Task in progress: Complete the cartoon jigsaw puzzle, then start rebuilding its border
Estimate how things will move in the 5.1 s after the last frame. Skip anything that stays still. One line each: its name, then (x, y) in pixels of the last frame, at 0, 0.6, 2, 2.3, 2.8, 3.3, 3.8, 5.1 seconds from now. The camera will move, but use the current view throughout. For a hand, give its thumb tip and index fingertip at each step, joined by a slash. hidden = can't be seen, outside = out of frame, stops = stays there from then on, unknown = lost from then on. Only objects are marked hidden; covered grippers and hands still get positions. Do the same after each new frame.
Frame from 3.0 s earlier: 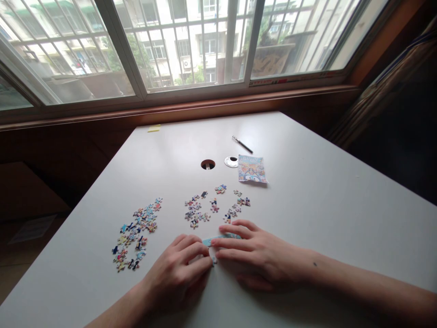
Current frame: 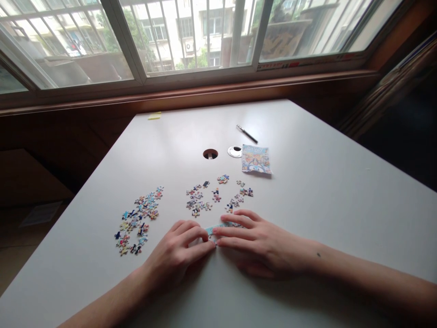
left hand: (205, 248)/(218, 245) (205, 242)/(212, 241) (205, 248)/(214, 245) (205, 248)/(213, 245) (206, 250)/(214, 248) (204, 243)/(214, 238) (201, 239)/(210, 236) (195, 235)/(203, 236)
right hand: (243, 265)/(217, 244) (242, 264)/(219, 246) (247, 253)/(227, 240) (244, 237)/(230, 229) (244, 238)/(230, 228) (249, 226)/(242, 225) (246, 234)/(232, 226) (247, 235)/(241, 232)

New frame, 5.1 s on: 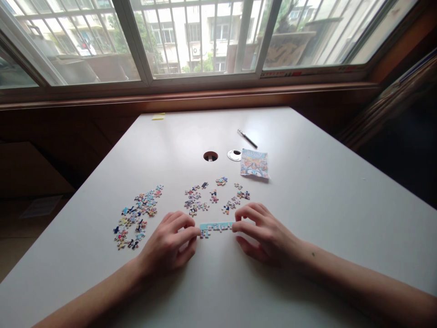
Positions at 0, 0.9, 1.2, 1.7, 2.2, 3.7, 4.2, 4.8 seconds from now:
small jigsaw piece: (193, 211) (193, 211) (193, 211) (193, 211) (193, 211) (191, 212) (183, 215) (175, 218)
left hand: (191, 233)/(199, 235) (182, 220)/(188, 219) (176, 213)/(184, 211) (190, 234)/(201, 232) (186, 224)/(188, 222) (185, 221)/(196, 217) (184, 230)/(193, 230) (170, 217)/(180, 216)

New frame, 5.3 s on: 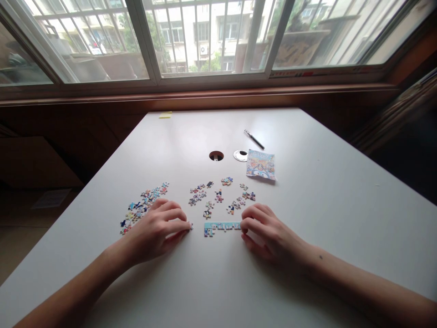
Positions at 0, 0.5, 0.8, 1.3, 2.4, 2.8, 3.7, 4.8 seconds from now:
small jigsaw piece: (190, 226) (204, 245) (207, 245) (210, 241) stops
small jigsaw piece: (244, 187) (244, 187) (244, 187) (244, 187) (244, 187) (244, 187) (244, 187) (268, 191)
left hand: (185, 228)/(192, 231) (196, 247)/(205, 250) (201, 247)/(210, 249) (203, 243)/(212, 243) (201, 242)/(210, 242) (203, 245)/(210, 242) (197, 233)/(205, 231) (196, 233)/(205, 233)
right hand: (248, 234)/(245, 235) (248, 234)/(245, 235) (247, 234)/(245, 235) (247, 236)/(237, 231) (245, 235)/(233, 230) (245, 237)/(233, 229) (269, 190)/(276, 204) (274, 195)/(267, 198)

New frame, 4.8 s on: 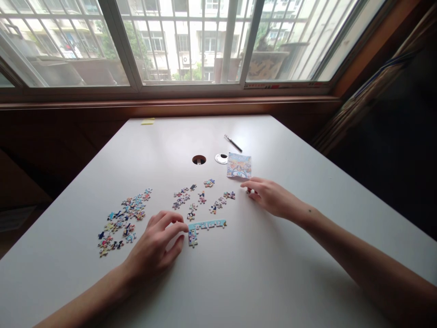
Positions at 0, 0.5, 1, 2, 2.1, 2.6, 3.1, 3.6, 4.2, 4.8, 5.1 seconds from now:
small jigsaw piece: (244, 189) (245, 197) (206, 251) (194, 247) (194, 248) (194, 249) (194, 248) stops
left hand: (180, 234)/(188, 233) (181, 236)/(188, 235) (197, 271)/(204, 273) (187, 253)/(196, 251) (188, 252)/(195, 251) (188, 250)/(192, 252) (187, 249)/(191, 253) (188, 249)/(193, 251) (186, 246)/(192, 246) (176, 236)/(179, 240) (175, 237)/(177, 242)
right hand: (251, 192)/(245, 196) (244, 199)/(252, 199) (211, 254)/(211, 259) (214, 261)/(196, 246) (214, 261)/(196, 246) (214, 261)/(197, 250) (215, 262)/(198, 252) (215, 261)/(198, 252) (219, 250)/(205, 239) (230, 208)/(237, 215) (230, 208)/(237, 216)

